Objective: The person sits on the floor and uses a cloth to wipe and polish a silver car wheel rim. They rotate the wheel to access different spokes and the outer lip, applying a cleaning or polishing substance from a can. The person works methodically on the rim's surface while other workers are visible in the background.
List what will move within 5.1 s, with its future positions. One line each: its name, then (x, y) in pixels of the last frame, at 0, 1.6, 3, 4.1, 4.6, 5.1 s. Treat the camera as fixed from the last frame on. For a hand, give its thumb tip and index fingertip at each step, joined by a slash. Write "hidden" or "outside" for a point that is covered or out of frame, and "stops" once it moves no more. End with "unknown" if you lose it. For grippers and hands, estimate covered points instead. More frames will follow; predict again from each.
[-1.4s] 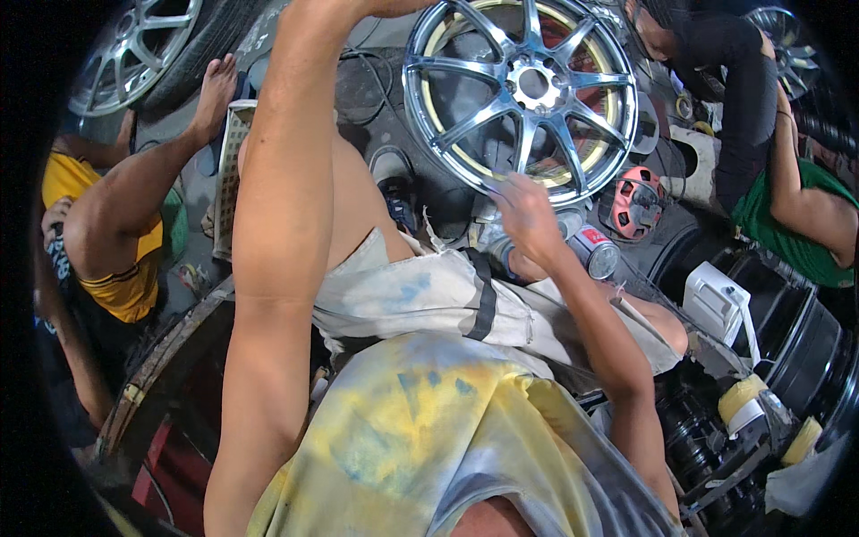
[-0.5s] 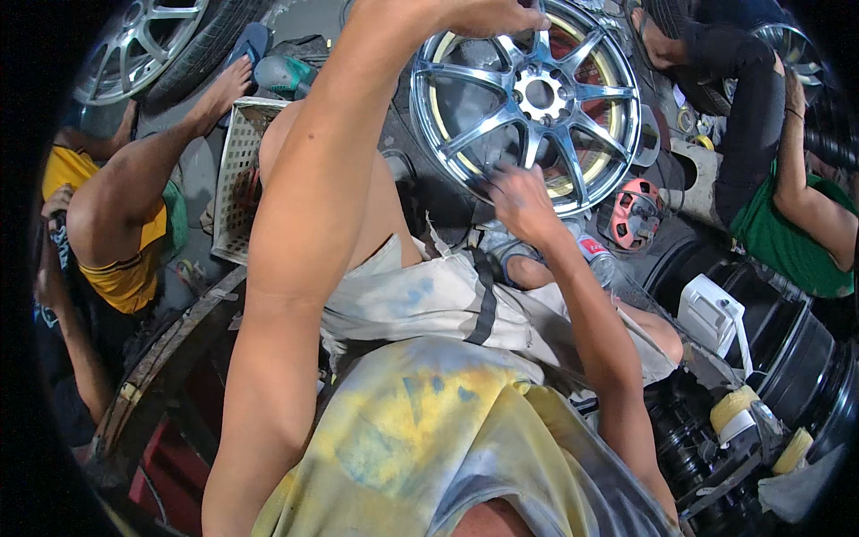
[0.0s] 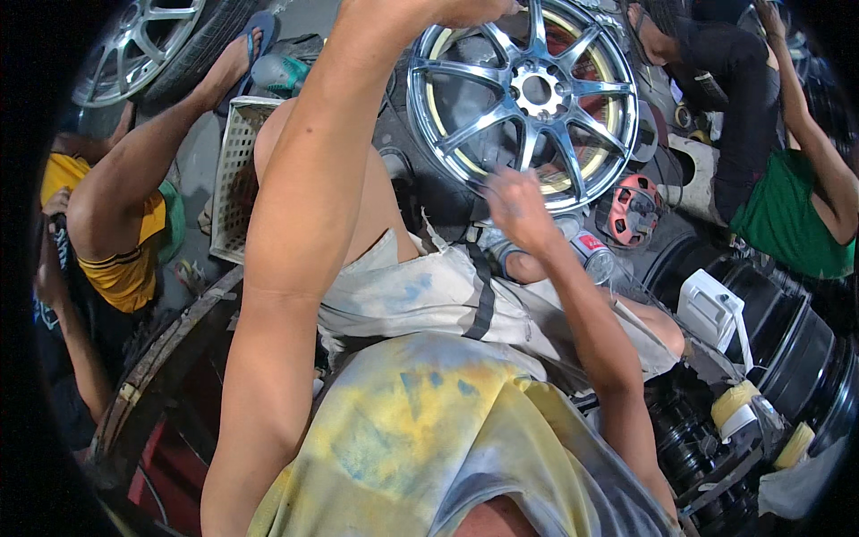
small purple-grey polishing cloth: (490, 183) (472, 175) (488, 187) (546, 197) (570, 206) (544, 212)
left hand: (520, 10)/(498, 2) (529, 23)/(509, 13) (530, 23)/(515, 12) (543, 31)/(518, 16) (535, 26)/(521, 13) (543, 34)/(527, 24)
right hand: (491, 195)/(488, 189) (476, 188)/(467, 170) (487, 196)/(487, 189) (548, 201)/(546, 195) (564, 220)/(565, 216) (552, 222)/(554, 222)

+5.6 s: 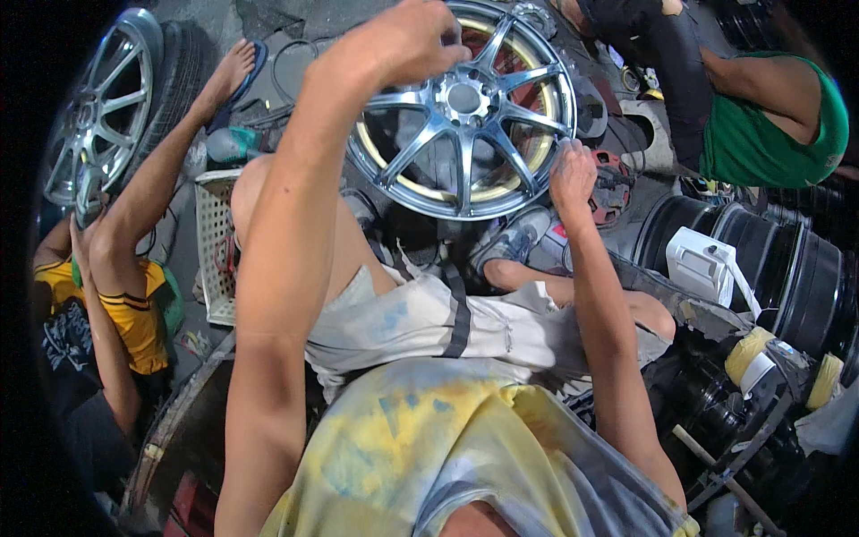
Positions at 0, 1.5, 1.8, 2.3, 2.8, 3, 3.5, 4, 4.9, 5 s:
chrome spoked wheel rim with yellow inner tape: (462, 103) (459, 99) (457, 102) (459, 105) (461, 104) (464, 104) (461, 97) (451, 101) (438, 103) (436, 104)
small purple-grey polishing cloth: (566, 145) (548, 173) (542, 178) (567, 202) (553, 192) (539, 197) (559, 142) (420, 186) (387, 175) (452, 204)
left hand: (464, 52)/(448, 47) (465, 43)/(454, 41) (456, 48)/(444, 42) (405, 42)/(390, 36) (339, 65)/(318, 71) (376, 81)/(360, 79) (416, 119)/(385, 130) (340, 13)/(328, 19) (332, 17)/(322, 21) (323, 23)/(312, 25)
right hand: (564, 155)/(565, 144) (551, 168)/(553, 172) (547, 185)/(539, 173) (576, 208)/(571, 199) (557, 198)/(554, 191) (540, 204)/(535, 199) (567, 142)/(555, 138) (431, 200)/(415, 179) (409, 200)/(391, 179) (468, 224)/(446, 199)

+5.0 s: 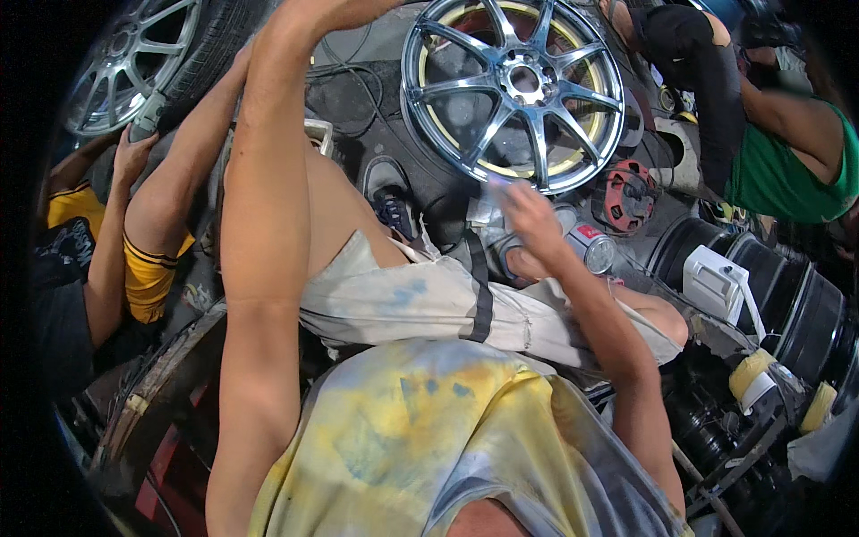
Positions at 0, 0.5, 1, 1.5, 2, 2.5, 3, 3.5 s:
chrome spoked wheel rim with yellow inner tape: (515, 85) (537, 87) (538, 90) (538, 88) (538, 91) (542, 88) (537, 83) (520, 68)
small purple-grey polishing cloth: (497, 188) (514, 194) (560, 200) (566, 192) (519, 202) (609, 170) (608, 180) (604, 35)
left hand: outside outside (487, 1)/outside outside (481, 2)/outside (482, 10)/(469, 6) (459, 5)/outside (466, 76)/(457, 63)
right hand: (507, 211)/(492, 182) (522, 215)/(512, 196) (564, 214)/(562, 198) (567, 209)/(560, 195) (528, 222)/(516, 208) (609, 180)/(607, 170) (611, 185)/(608, 173) (600, 35)/(597, 28)

